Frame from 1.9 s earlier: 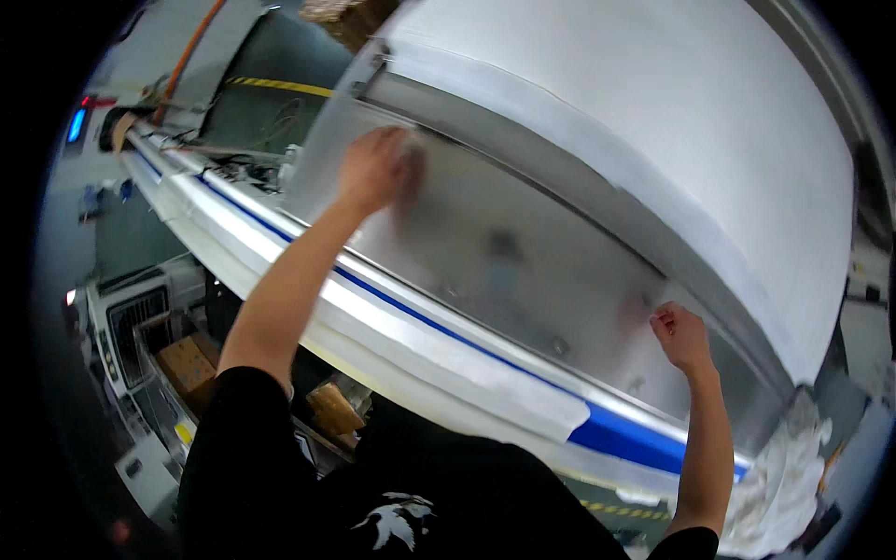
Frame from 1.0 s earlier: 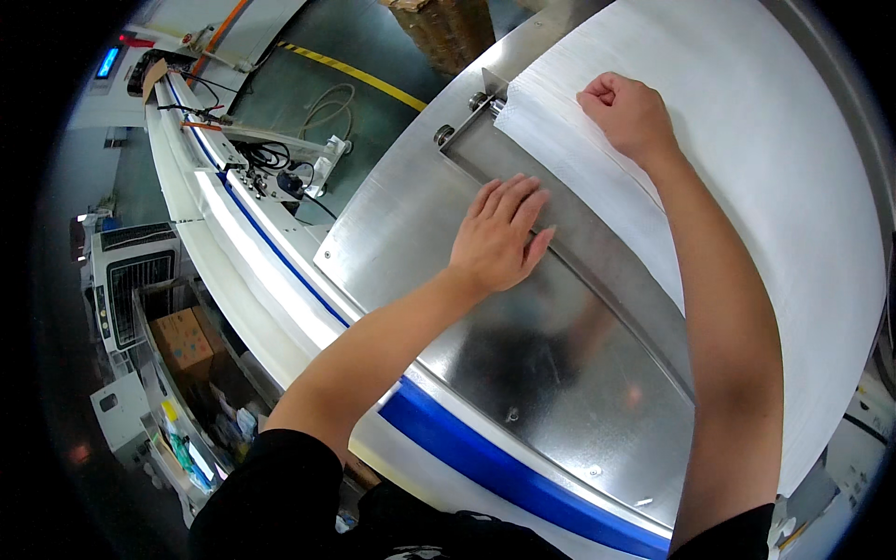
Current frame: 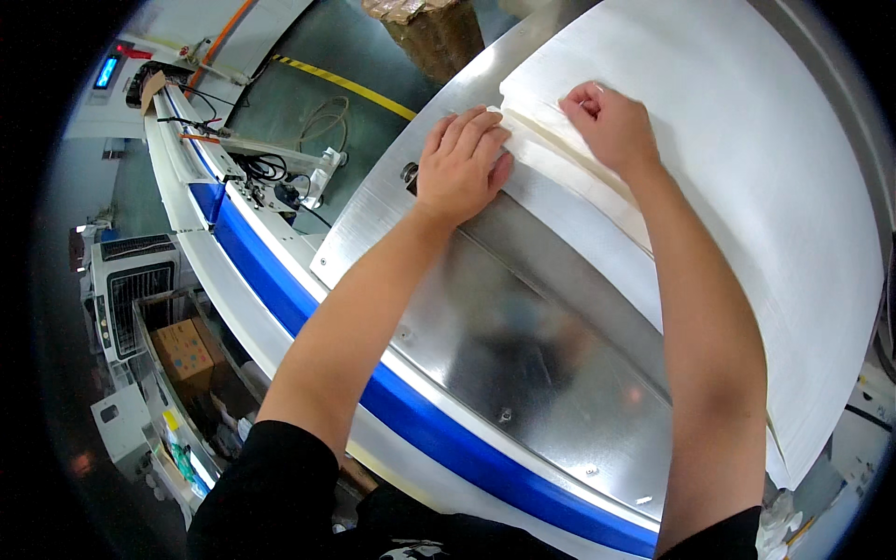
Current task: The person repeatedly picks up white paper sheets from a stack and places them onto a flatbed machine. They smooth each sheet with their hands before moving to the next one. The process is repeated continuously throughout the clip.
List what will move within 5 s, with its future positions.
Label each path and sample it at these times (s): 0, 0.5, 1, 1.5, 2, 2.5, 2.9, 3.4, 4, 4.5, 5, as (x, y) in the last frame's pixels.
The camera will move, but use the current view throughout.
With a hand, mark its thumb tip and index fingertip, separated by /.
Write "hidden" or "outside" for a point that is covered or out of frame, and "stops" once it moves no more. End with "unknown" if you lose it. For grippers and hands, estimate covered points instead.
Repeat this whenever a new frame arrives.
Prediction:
long bundle of white paper sheets: (630, 224) (654, 261) (678, 332) (687, 344) (684, 359) (511, 486) (497, 466) (505, 474) (462, 434) stops
left hand: (506, 156)/(506, 130) (466, 134)/(503, 110) (404, 66)/(397, 64) (422, 77)/(426, 71) (316, 103)/(341, 93) (268, 335)/(276, 328) (281, 313)/(276, 307) (321, 263)/(324, 247) (354, 279)/(352, 258) (505, 231)/(506, 198) unknown
right hand: (565, 102)/(570, 103) (771, 385)/(760, 394) (794, 447)/(785, 456) (782, 491)/(789, 482) (780, 533)/(787, 524) outside outside outside/(672, 557) (666, 542)/(673, 542) (674, 356)/(677, 353) (570, 97)/(577, 97)

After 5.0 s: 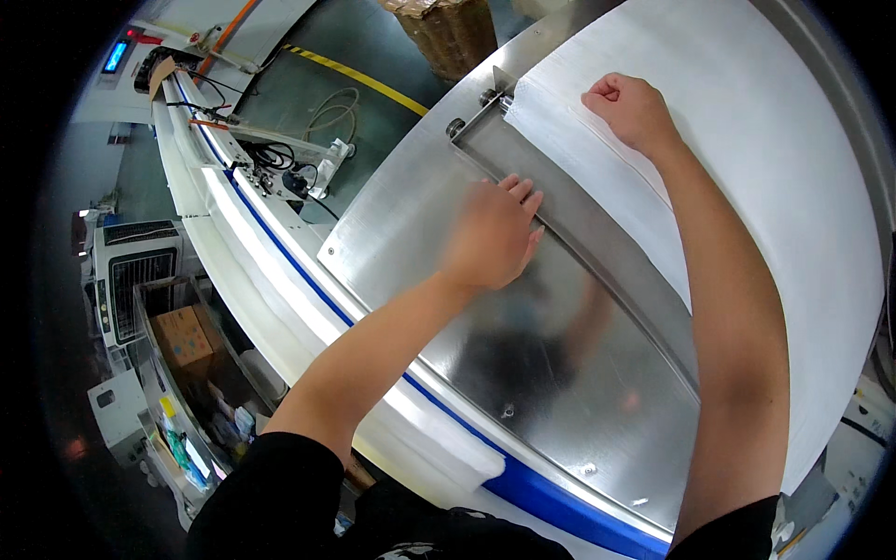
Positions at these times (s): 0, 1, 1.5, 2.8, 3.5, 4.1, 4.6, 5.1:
long bundle of white paper sheets: hidden (639, 193) (656, 241) (666, 326) (755, 407) (545, 513) (528, 489) (563, 519)
right hand: (591, 97)/(597, 98) (596, 91)/(603, 93) (606, 124)/(607, 128) (777, 489)/(784, 481) (782, 538)/(790, 530) outside outside outside

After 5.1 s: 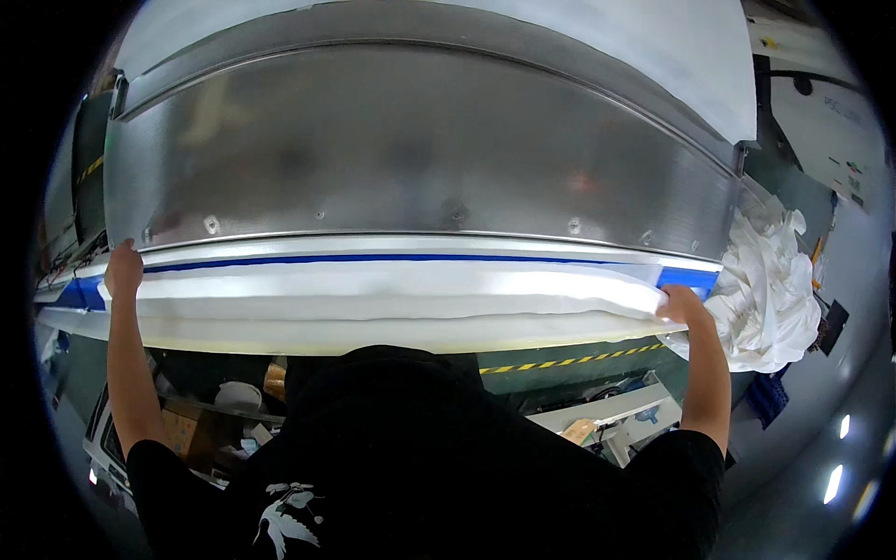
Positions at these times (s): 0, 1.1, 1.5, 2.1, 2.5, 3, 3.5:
long bundle of white paper sheets: (392, 294) (183, 303) (168, 318) (171, 314) (157, 321) (150, 322) (108, 318)
left hand: (128, 251)/(129, 241) (345, 293)/(351, 271) (332, 305)/(337, 279) (330, 306)/(331, 297) (323, 306)/(329, 299) (303, 301)/(306, 267) (232, 290)/(231, 266)
right hand: (659, 313)/(660, 293) (408, 295)/(420, 279) (375, 304)/(383, 289) (375, 303)/(382, 272) (309, 222)/(292, 262) (340, 238)/(315, 279) (382, 240)/(364, 267)

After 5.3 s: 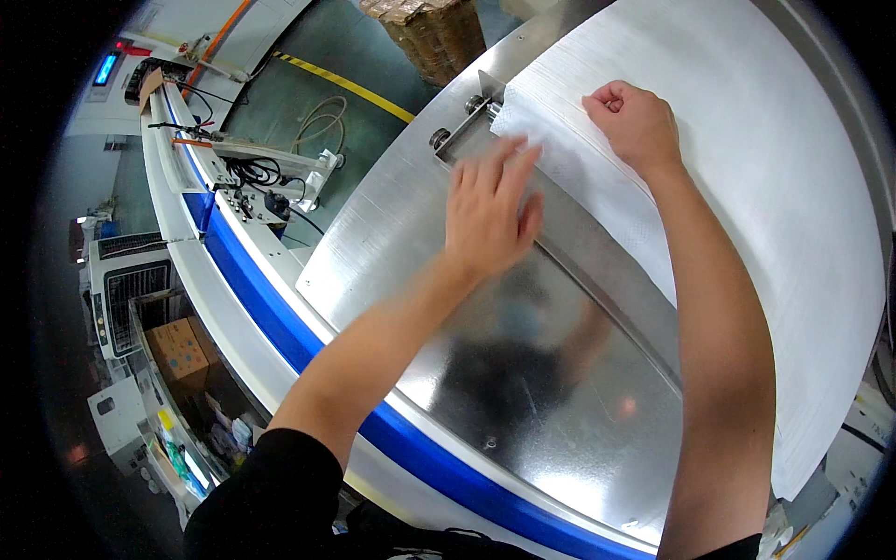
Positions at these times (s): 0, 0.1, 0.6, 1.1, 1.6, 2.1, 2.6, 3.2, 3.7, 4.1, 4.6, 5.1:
long bundle of white paper sheets: hidden (630, 202) (640, 206) (642, 229) (706, 333) (701, 354) (759, 381) (522, 519) (516, 515) (511, 509) (504, 488) (358, 437)
left hand: (534, 199)/(542, 152) (532, 151)/(542, 104) (531, 139)/(536, 108) (484, 131)/(511, 101) (457, 73)/(461, 67) (423, 66)/(426, 54) (426, 19)/(435, 14) (243, 320)/(256, 311) (281, 311)/(276, 305) (295, 298)/(295, 272) (360, 358)/(359, 330) (473, 348)/(467, 333)
right hand: (592, 102)/(601, 104) (590, 100)/(599, 103) (590, 99)/(599, 101) (733, 311)/(724, 321) (792, 449)/(780, 461) (779, 488)/(785, 480) (796, 528)/(804, 517) outside outside outside outside/(650, 555) (658, 519)/(662, 516)

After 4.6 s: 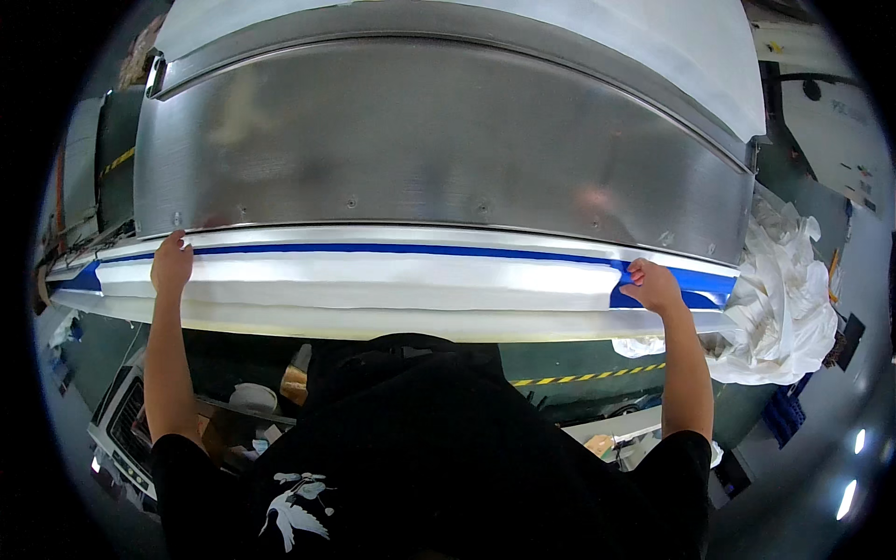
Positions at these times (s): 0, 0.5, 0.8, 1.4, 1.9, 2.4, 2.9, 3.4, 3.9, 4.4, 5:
long bundle of white paper sheets: (378, 283) (204, 300) (204, 300) (204, 300) (204, 300) (204, 300) hidden hidden hidden hidden hidden
long bundle of white paper sheets: hidden hidden hidden hidden (291, 2) outside outside (485, 23) (474, 52) outside (388, 292)
left hand: (185, 247)/(179, 233) (218, 169)/(215, 166) (216, 129)/(209, 113) (224, 121)/(211, 105) (183, 49)/(171, 31) (187, 50)/(181, 41) (174, 64)/(184, 37) (160, 60)/(163, 54) unknown
right hand: (624, 290)/(633, 276) (563, 204)/(570, 199) (347, 52)/(358, 47) (200, 7)/(210, 1) (205, 1)/outside (204, 1)/outside outside (717, 77)/(723, 107) (747, 139)/(749, 128) (809, 183)/(810, 167) (728, 306)/(725, 299)

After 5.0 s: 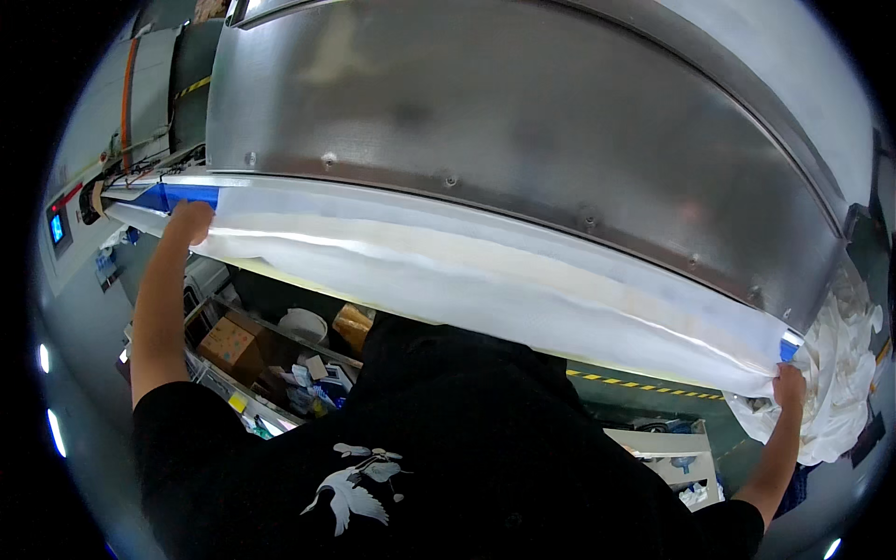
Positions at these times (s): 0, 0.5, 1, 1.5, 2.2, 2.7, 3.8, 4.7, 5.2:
long bundle of white paper sheets: (469, 273) (439, 272) (472, 269) (66, 377) (66, 377) (66, 377) (66, 377) (66, 377) hidden
left hand: (195, 230)/(204, 223) (213, 221)/(210, 217) (246, 181)/(244, 170) (284, 205)/(279, 191) (455, 247)/(460, 234) (503, 264)/(504, 249) (512, 279)/(493, 219) (503, 267)/(490, 222) (396, 154)/(395, 139)
right hand: (780, 375)/(780, 367) (765, 381)/(765, 380) (721, 369)/(727, 345) (698, 323)/(711, 318) (588, 273)/(595, 270) (513, 265)/(512, 252) (485, 287)/(487, 239) (494, 271)/(496, 245) (490, 152)/(499, 141)

